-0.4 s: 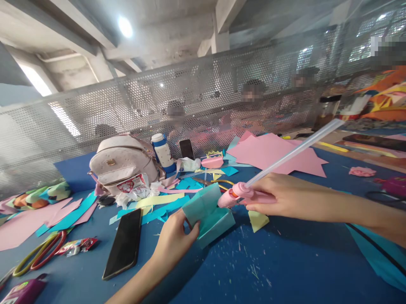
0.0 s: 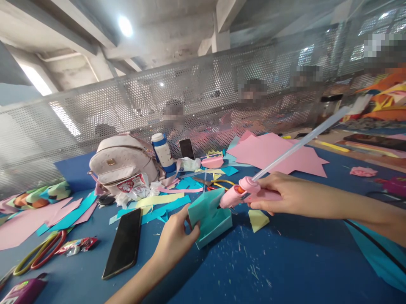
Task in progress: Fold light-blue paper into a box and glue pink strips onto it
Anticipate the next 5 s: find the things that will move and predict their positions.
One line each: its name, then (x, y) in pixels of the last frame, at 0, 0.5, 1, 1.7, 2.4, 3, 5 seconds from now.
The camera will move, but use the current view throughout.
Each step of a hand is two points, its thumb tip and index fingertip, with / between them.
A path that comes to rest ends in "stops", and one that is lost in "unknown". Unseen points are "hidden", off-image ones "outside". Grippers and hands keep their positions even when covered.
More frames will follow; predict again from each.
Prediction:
light-blue folded paper box: (210, 218) (208, 216) (208, 215) (206, 210) (208, 213) (209, 219) (214, 248)
pink hot glue gun: (246, 192) (241, 198) (247, 176) (241, 204) (231, 208) (228, 206) (273, 172)
left hand: (195, 223)/(197, 222) (206, 211)/(206, 210) (205, 211)/(205, 211) (200, 206)/(202, 219) (203, 212)/(208, 206) (202, 222)/(207, 216) (205, 212)/(215, 217)
right hand: (251, 205)/(247, 203) (245, 209)/(251, 209) (249, 191)/(263, 200) (246, 216)/(245, 217) (234, 218)/(247, 222) (231, 214)/(235, 220) (272, 179)/(276, 194)

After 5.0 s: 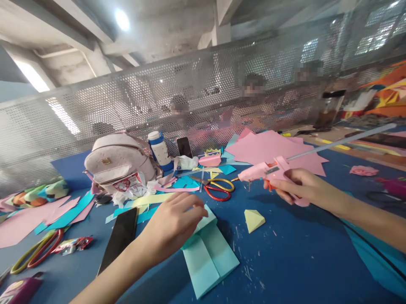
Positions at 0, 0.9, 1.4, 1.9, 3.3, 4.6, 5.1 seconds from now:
light-blue folded paper box: (206, 251) (204, 251) (198, 257) (196, 255) (201, 268) (203, 267) (205, 264)
pink hot glue gun: (269, 172) (227, 226) (228, 232) (228, 234) (217, 278) (216, 257) (222, 253)
left hand: (198, 213)/(209, 219) (186, 237)/(192, 235) (183, 251)/(192, 242) (172, 278)/(193, 248) (177, 269)/(177, 281) (176, 264)/(175, 275) (174, 267)/(179, 270)
right hand: (268, 180)/(272, 194) (234, 234)/(242, 239) (237, 241)/(235, 248) (238, 243)/(247, 249) (233, 255)/(235, 262) (228, 256)/(235, 249) unknown

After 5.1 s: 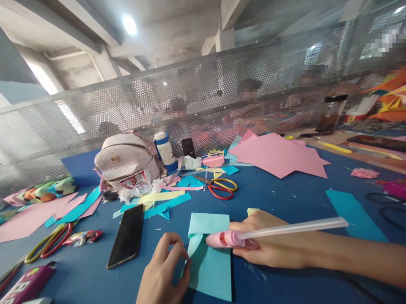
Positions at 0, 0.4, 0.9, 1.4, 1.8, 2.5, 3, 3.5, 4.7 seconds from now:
light-blue folded paper box: (210, 256) (215, 256) (216, 255) (220, 243) (220, 229) (224, 228) (224, 228) (222, 228) (219, 227)
pink hot glue gun: (228, 243) (233, 239) (241, 234) (250, 198) (252, 196) (265, 168) (266, 173) stops
left hand: (181, 259)/(186, 261) (182, 276)/(197, 267) (207, 291)/(204, 260) (206, 273)/(209, 267) (222, 259)/(217, 250) (223, 266)/(225, 253) (229, 278)/(229, 254) (226, 275)/(227, 256) (221, 269)/(227, 256)

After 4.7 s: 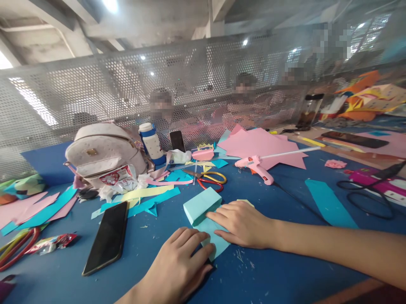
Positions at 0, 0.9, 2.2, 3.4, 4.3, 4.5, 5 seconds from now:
small folded yellow paper: (246, 203) (246, 203) (246, 203) (246, 203) (243, 208) (244, 209) (240, 212)
left hand: (211, 262)/(217, 249) (203, 247)/(208, 240) (202, 253)/(209, 243) (200, 251)/(209, 245) (201, 245)/(212, 239) stops
right hand: (214, 234)/(209, 218) (214, 235)/(210, 219) (186, 171)/(185, 165) (201, 230)/(197, 226) (250, 208)/(250, 204) (244, 209)/(239, 207) (239, 209)/(242, 214)

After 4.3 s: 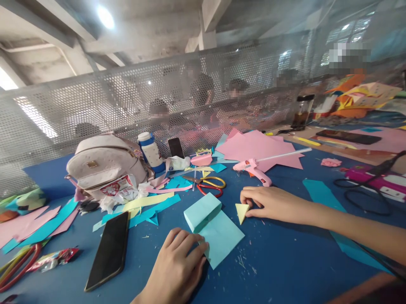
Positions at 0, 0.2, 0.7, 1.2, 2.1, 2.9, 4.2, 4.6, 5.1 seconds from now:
light-blue folded paper box: (213, 229) (212, 229) (213, 229) (213, 229) (210, 231) (206, 229) stops
small folded yellow paper: (242, 212) (242, 213) (239, 217) (241, 210) hidden (245, 201) stops
left hand: (201, 252)/(212, 245) (201, 252)/(212, 245) (200, 252)/(212, 245) (198, 252)/(211, 246) (197, 252)/(210, 245) (199, 251)/(205, 252) stops
right hand: (248, 212)/(248, 208) (243, 213)/(238, 211) (237, 213)/(241, 218) (241, 205)/(241, 213) (212, 208)/(201, 197) (211, 250)/(204, 231) (207, 255)/(204, 231) (207, 254)/(206, 233) (206, 264)/(191, 235)

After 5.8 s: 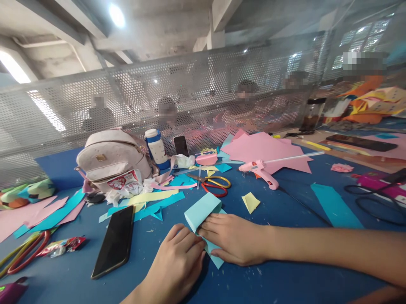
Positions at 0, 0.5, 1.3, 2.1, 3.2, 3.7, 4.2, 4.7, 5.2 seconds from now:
light-blue folded paper box: (208, 226) (208, 226) (208, 227) (209, 227) (219, 234) (220, 222) (218, 224) (211, 233) (207, 230)
left hand: (202, 248)/(205, 256) (202, 248)/(205, 256) (201, 248)/(207, 252) (202, 247)/(207, 253) (216, 204)/(221, 208) (217, 188)/(219, 190) (213, 187)/(213, 191) (211, 196)/(214, 196) (204, 215)/(211, 192)
right hand: (209, 258)/(194, 234) (209, 259)/(197, 238) (210, 265)/(196, 236) (209, 272)/(197, 237) (219, 220)/(227, 229) (217, 188)/(212, 191) (216, 204)/(213, 202) (214, 211)/(215, 210) (216, 203)/(217, 201)

